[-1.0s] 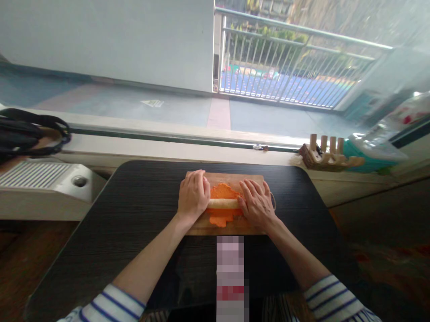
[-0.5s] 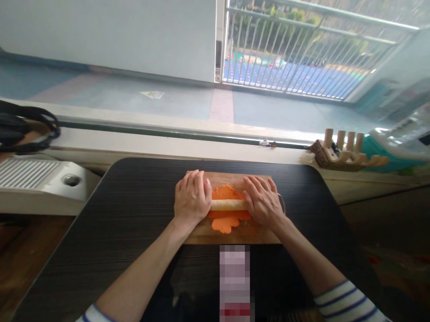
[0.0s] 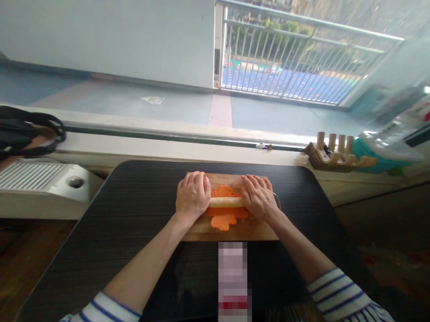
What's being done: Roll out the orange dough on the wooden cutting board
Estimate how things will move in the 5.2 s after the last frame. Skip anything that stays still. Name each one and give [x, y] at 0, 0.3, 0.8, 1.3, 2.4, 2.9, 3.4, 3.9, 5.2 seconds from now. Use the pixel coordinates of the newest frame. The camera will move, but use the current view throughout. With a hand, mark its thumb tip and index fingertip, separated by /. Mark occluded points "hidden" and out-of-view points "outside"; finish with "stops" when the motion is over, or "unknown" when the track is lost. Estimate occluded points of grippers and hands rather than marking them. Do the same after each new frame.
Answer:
wooden rolling pin: [226, 202] [227, 208] [226, 198] [226, 193] [226, 212] [226, 205] [225, 194] [226, 199] [226, 195]
left hand: [207, 180]/[205, 175] [207, 188]/[205, 181] [209, 172]/[205, 166] [209, 165]/[205, 161] [209, 203]/[208, 193] [208, 190]/[205, 182] [208, 172]/[203, 169] [208, 180]/[205, 179] [209, 174]/[204, 168]
right hand: [245, 188]/[242, 177] [244, 197]/[245, 184] [244, 181]/[243, 171] [243, 175]/[242, 167] [245, 206]/[245, 191] [243, 190]/[242, 178] [242, 177]/[240, 166] [242, 185]/[240, 174] [240, 178]/[238, 170]

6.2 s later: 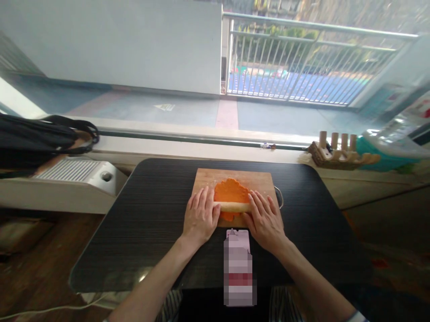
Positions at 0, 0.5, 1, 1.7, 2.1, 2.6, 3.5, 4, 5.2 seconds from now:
wooden rolling pin: [232, 207] [232, 209] [223, 212] [224, 197] [223, 205] [224, 192] [224, 188] [225, 196] [225, 202]
left hand: [218, 205]/[215, 190] [214, 216]/[214, 204] [207, 216]/[205, 203] [209, 184]/[203, 176] [207, 199]/[204, 187] [207, 172]/[203, 168] [210, 166]/[205, 163] [210, 182]/[206, 175] [214, 196]/[207, 183]
right hand: [246, 213]/[246, 194] [251, 215]/[247, 204] [240, 215]/[238, 205] [240, 185]/[237, 178] [240, 199]/[241, 186] [240, 175]/[239, 169] [239, 171]/[239, 165] [239, 185]/[239, 177] [239, 199]/[240, 185]

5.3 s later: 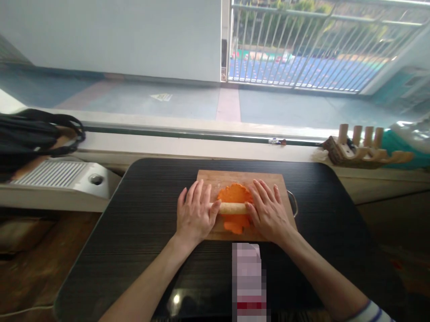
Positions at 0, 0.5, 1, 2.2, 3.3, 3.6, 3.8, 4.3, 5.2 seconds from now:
wooden rolling pin: [232, 208] [232, 189] [232, 205] [236, 204] [236, 201] [234, 189] [234, 190] [232, 214] [231, 193]
left hand: [218, 202]/[209, 186] [219, 167]/[212, 163] [218, 198]/[213, 186] [218, 193]/[211, 182] [218, 189]/[210, 177] [219, 167]/[211, 161] [219, 170]/[212, 163] [214, 218]/[208, 194] [217, 176]/[209, 168]
right hand: [247, 204]/[248, 188] [247, 171]/[246, 165] [248, 196]/[248, 183] [260, 189]/[256, 183] [257, 187]/[255, 177] [253, 170]/[251, 165] [253, 173]/[251, 167] [253, 225]/[255, 202] [250, 181]/[251, 172]

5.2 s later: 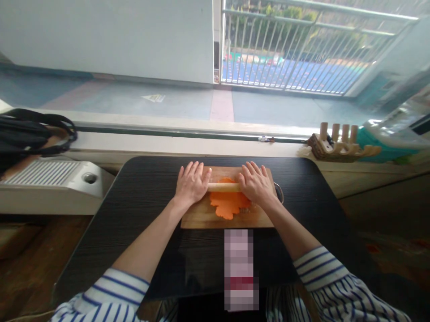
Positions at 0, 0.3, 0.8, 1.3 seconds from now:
wooden rolling pin: [224, 187] [223, 197] [224, 206] [222, 207]
left hand: [210, 171]/[203, 164] [208, 191]/[201, 177] [206, 212]/[202, 200] [205, 214]/[197, 195]
right hand: [241, 175]/[242, 167] [241, 195]/[243, 181] [248, 209]/[246, 195] [247, 208]/[243, 193]

